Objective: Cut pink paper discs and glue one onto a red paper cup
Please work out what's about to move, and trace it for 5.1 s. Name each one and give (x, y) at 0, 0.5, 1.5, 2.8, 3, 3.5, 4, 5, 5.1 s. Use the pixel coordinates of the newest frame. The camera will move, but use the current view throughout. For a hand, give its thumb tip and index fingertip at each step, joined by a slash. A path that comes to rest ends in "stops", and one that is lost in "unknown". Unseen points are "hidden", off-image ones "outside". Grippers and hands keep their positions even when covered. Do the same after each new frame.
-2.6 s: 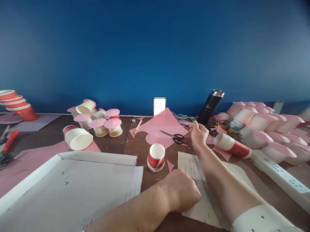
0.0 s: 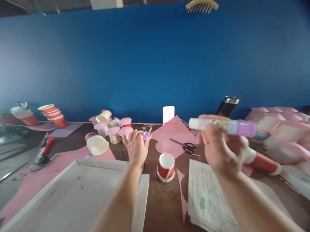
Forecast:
purple and white glue stick: (223, 126) (195, 140) (182, 148) (173, 149) (173, 147) (172, 145) (171, 150) (178, 145) (176, 148)
purple glue stick cap: (146, 135) (150, 144) (146, 142) stops
left hand: (147, 136)/(144, 134) (153, 144)/(144, 134) (171, 176)/(172, 163) (169, 176)/(172, 164) stops
right hand: (221, 124)/(207, 118) (190, 139)/(185, 139) (174, 153)/(180, 156) (166, 157)/(173, 159) (166, 152)/(171, 154) (164, 152)/(171, 154) (163, 158)/(168, 158) (168, 152)/(173, 155) (168, 156)/(173, 158)

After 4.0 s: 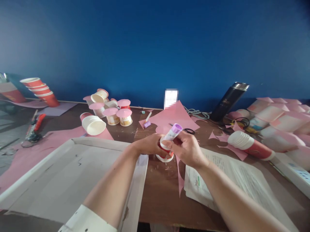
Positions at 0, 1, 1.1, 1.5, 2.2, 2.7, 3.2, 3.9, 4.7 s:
purple and white glue stick: (172, 133) (181, 128) (179, 131) (180, 131) (178, 133) (175, 134) (174, 135) (172, 133) (180, 130)
right hand: (165, 139)/(169, 141) (170, 134)/(175, 138) (170, 138)/(174, 141) (171, 138)/(174, 141) (171, 141)/(178, 143) (171, 143)/(175, 144) (168, 141)/(171, 141) (165, 140)/(171, 142) (173, 136)/(175, 138)

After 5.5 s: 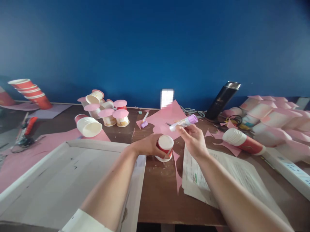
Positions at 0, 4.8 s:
purple and white glue stick: (184, 123) (171, 131)
right hand: (177, 127)/(174, 124) (167, 138)/(169, 137)

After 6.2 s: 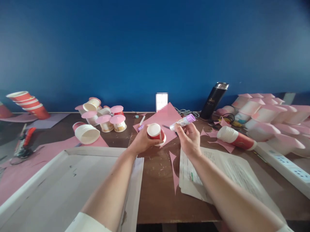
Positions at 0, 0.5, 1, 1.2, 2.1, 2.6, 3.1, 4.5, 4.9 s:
purple and white glue stick: (183, 122) (185, 122) (182, 122) (177, 124) (174, 122) (176, 119) (162, 127) (176, 116) (170, 109)
red paper cup: (155, 134) (142, 122) (160, 136) stops
left hand: (163, 141)/(157, 128) (153, 126)/(142, 117) (166, 141)/(157, 133) (166, 141)/(157, 135) (164, 140)/(156, 135) (165, 141)/(157, 134) (162, 140)/(157, 136) (166, 141)/(158, 134) (166, 141)/(158, 133)
right hand: (177, 125)/(177, 125) (178, 124)/(179, 126) (175, 126)/(177, 126) (170, 129)/(173, 129) (166, 129)/(169, 129) (169, 125)/(170, 124) (160, 129)/(161, 128) (171, 117)/(172, 110) (167, 113)/(167, 114)

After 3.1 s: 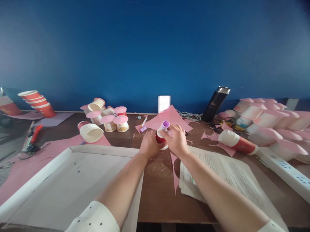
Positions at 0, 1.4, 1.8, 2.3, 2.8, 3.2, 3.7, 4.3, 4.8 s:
purple and white glue stick: (164, 128) (179, 118) (173, 111) (161, 119) (161, 120) (170, 115) (168, 123) (170, 121) (177, 118)
right hand: (162, 131)/(163, 130) (173, 118)/(174, 112) (169, 115)/(170, 116) (159, 124)/(160, 124) (159, 124)/(160, 124) (166, 120)/(165, 121) (164, 127)/(166, 126) (166, 125)/(168, 125) (174, 119)/(173, 120)

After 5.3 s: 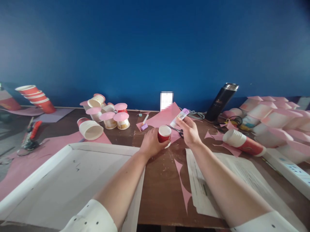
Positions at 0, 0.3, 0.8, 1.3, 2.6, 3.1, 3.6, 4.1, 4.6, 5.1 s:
purple and white glue stick: (180, 117) (192, 115) (189, 121) (186, 121) (174, 118) (172, 119) (172, 119) (174, 120) (205, 109) (194, 123)
purple glue stick cap: (144, 126) (144, 126) (144, 126) (145, 127) (158, 122) (157, 122) (158, 122) (160, 124) (195, 104) (188, 119)
left hand: (169, 140)/(162, 133) (171, 142)/(161, 127) (135, 121)/(135, 118) (144, 129)/(143, 125) (155, 128)/(157, 117) (155, 128)/(158, 118) (156, 128)/(159, 118) (158, 130)/(162, 119) (143, 122)/(138, 109) (141, 125)/(141, 123)
right hand: (176, 119)/(175, 121) (187, 114)/(187, 118) (194, 115)/(190, 120) (190, 114)/(188, 120) (171, 121)/(171, 115) (169, 123)/(169, 116) (169, 122)/(169, 118) (168, 123)/(167, 121) (202, 108)/(198, 112) (201, 122)/(196, 121)

